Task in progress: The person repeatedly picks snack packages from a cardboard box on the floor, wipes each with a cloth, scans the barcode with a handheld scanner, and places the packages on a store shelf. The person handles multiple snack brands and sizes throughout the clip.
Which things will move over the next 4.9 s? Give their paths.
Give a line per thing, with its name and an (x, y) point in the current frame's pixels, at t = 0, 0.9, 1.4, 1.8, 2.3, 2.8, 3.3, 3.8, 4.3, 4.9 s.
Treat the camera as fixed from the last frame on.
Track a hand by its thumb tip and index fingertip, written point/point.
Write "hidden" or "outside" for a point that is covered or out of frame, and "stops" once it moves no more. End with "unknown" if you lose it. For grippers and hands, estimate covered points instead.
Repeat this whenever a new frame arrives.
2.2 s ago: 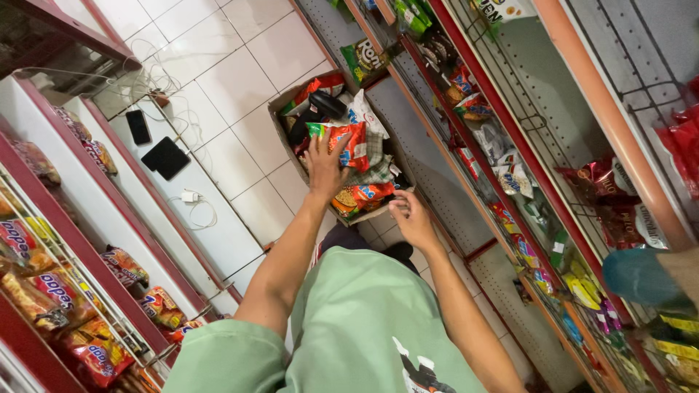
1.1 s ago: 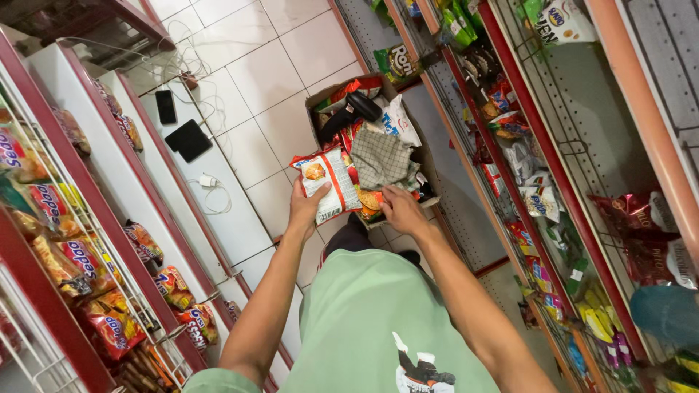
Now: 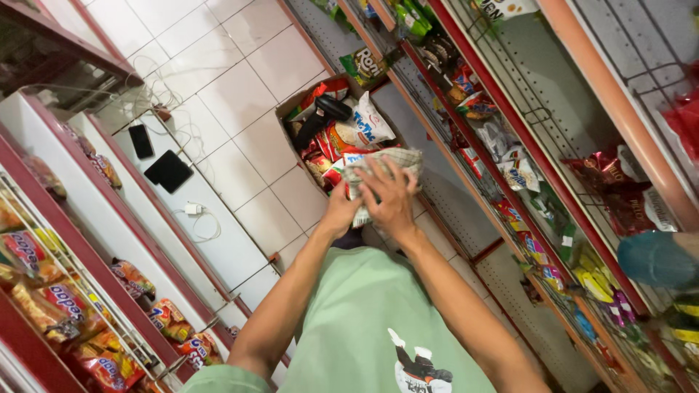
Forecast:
orange TicTac snack bag: (355, 180) (373, 175) (305, 164) (307, 165) (306, 164) (306, 147) (346, 142) (342, 148) (307, 165) (485, 173)
checkered cloth: (391, 172) (404, 183) (356, 183) (363, 180) stops
black handheld barcode scanner: (327, 111) (327, 111) (327, 111) (322, 105) (328, 119) (365, 152) (379, 198) (387, 192) (362, 174) (364, 188)
left hand: (368, 193)/(364, 174) (356, 177)/(371, 174) (298, 171)/(296, 165) (304, 170)/(300, 166) (300, 168)/(298, 163) (293, 157)/(297, 149) (348, 153)/(337, 141) (346, 158)/(333, 149) (320, 179)/(298, 165) (457, 200)/(458, 153)
right hand: (361, 189)/(358, 172) (408, 176)/(411, 164) (367, 179)/(376, 168) (341, 137)/(350, 107) (335, 136)/(348, 116) (394, 150)/(386, 135) (369, 221)/(373, 209) (373, 209)/(377, 198) (370, 186)/(375, 170) (500, 190)/(500, 167)

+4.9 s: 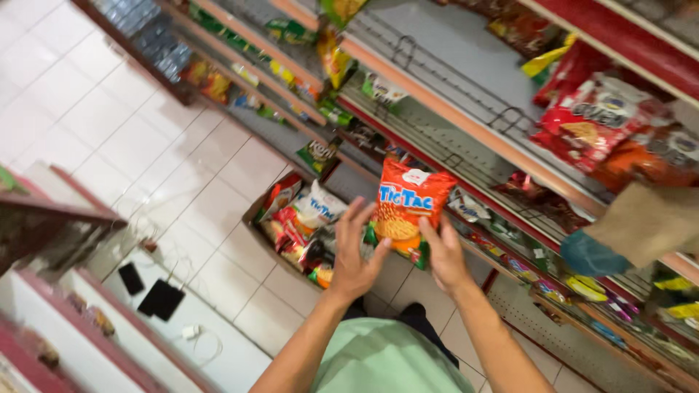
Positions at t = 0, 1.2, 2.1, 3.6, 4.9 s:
orange TicTac snack bag: (408, 210) (572, 217) outside outside hidden
left hand: (388, 241)/(369, 204) (540, 235)/(540, 173) (693, 168)/outside outside (320, 248)/(313, 240)
right hand: (422, 221)/(421, 200) (550, 264)/(579, 239) outside outside (351, 231)/(350, 229)

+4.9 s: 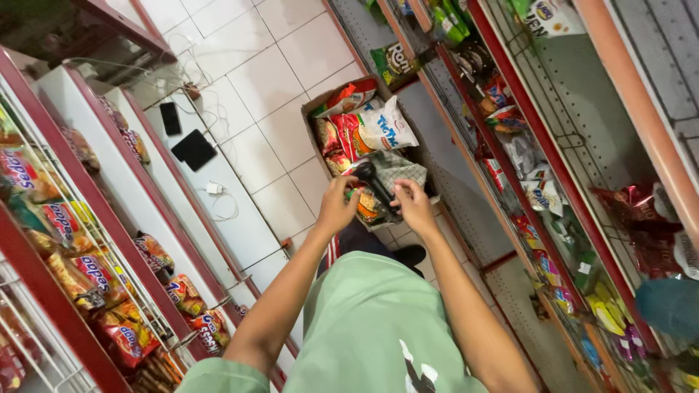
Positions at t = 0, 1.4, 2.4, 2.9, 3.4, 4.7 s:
orange TicTac snack bag: (347, 98) (388, 158) (419, 179) (502, 243) (523, 263) (579, 226)
checkered cloth: (398, 172) hidden (458, 199) (536, 236) (526, 305) (566, 328)
left hand: (358, 192)/(354, 180) (375, 151)/(373, 120) (413, 196)/(422, 149) (480, 263)/(512, 222) (491, 267)/(524, 223) (578, 226)/(587, 178)
right hand: (397, 186)/(395, 183) (396, 172)/(400, 161) (476, 215)/(486, 212) (536, 238)/(561, 224) (534, 289)/(561, 274) (570, 330)/(608, 321)

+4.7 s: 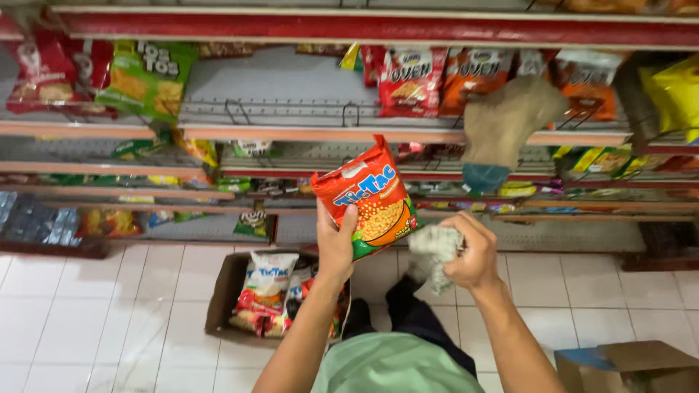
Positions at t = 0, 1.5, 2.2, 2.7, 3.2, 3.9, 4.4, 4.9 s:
orange TicTac snack bag: (365, 201) outside outside hidden hidden hidden hidden hidden
checkered cloth: (435, 251) (505, 35) (498, 34) (362, 189) (313, 275) (297, 236) (298, 254) (303, 278)
left hand: (354, 207)/(334, 181) outside (465, 22)/outside (335, 195)/(330, 187) (286, 273)/(284, 262) (297, 244)/(279, 226) (293, 254)/(284, 241) (293, 271)/(280, 265)
right hand: (440, 248)/(442, 222) (519, 51)/outside (500, 53)/outside (364, 190)/(345, 158) (317, 265)/(313, 252) (325, 246)/(342, 231) (318, 267)/(317, 246) (313, 275)/(304, 260)

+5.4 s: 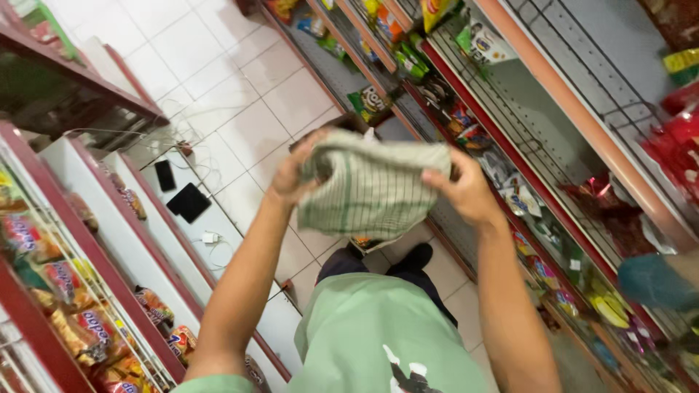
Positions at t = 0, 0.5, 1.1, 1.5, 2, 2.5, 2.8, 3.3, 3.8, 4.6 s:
orange TicTac snack bag: (364, 189) (364, 189) (364, 189) (364, 189) (364, 189) (364, 189) (367, 183) (366, 157) (435, 159) (451, 152)
checkered cloth: (369, 186) (393, 183) (409, 193) (407, 198) (399, 219) (421, 236) (417, 241) (433, 227) (438, 209) (442, 207)
black handheld barcode scanner: (378, 191) (378, 191) (378, 191) (378, 191) (378, 191) (364, 180) (354, 182) stops
left hand: (314, 151)/(343, 141) (357, 177)/(338, 127) (377, 173)/(385, 153) (376, 156)/(372, 153) (389, 198)/(383, 204) (372, 189)/(370, 182) (376, 190)/(380, 179) (375, 168)/(371, 165) (411, 173)/(412, 176) (418, 169)/(421, 171)
right hand: (423, 178)/(421, 156) (434, 185)/(455, 168) (435, 203)/(449, 185) (447, 192)/(454, 192) (403, 201)/(415, 185) (417, 214)/(431, 218) (412, 217)/(422, 217) (444, 213)/(451, 211) (408, 210)/(425, 176) (419, 216)/(422, 189)

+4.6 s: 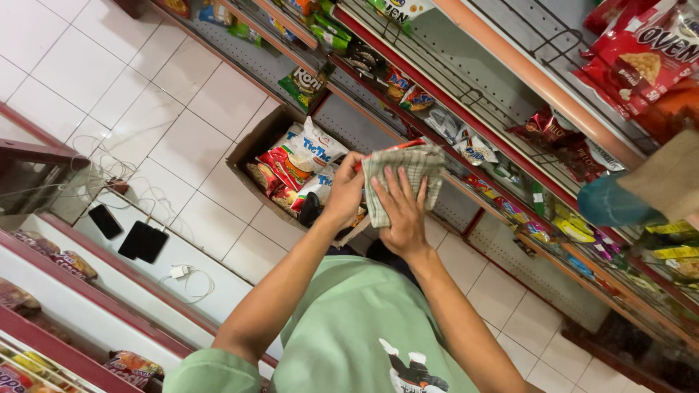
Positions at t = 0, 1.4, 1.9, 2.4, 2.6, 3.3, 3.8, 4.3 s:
orange TicTac snack bag: (388, 164) (242, 218) (208, 209) (202, 202) (207, 205) (230, 184) (286, 171) (365, 169)
checkered cloth: (404, 180) (352, 196) stops
black handheld barcode scanner: (310, 209) (310, 209) (287, 202) (296, 207) (297, 207) (311, 211) (345, 227) (420, 194)
left hand: (367, 161)/(371, 162) (252, 188)/(265, 179) (264, 222)/(247, 212) (273, 220)/(258, 208) (271, 219)/(257, 209) (284, 202)/(267, 178) (321, 191)/(306, 160) (354, 196)/(348, 161)
right hand: (383, 208)/(377, 181) (306, 216)/(303, 212) (321, 214)/(326, 207) (317, 225)/(324, 208) (319, 221)/(324, 204) (352, 218)/(340, 226) (355, 248)/(358, 233) (396, 210)/(408, 198)

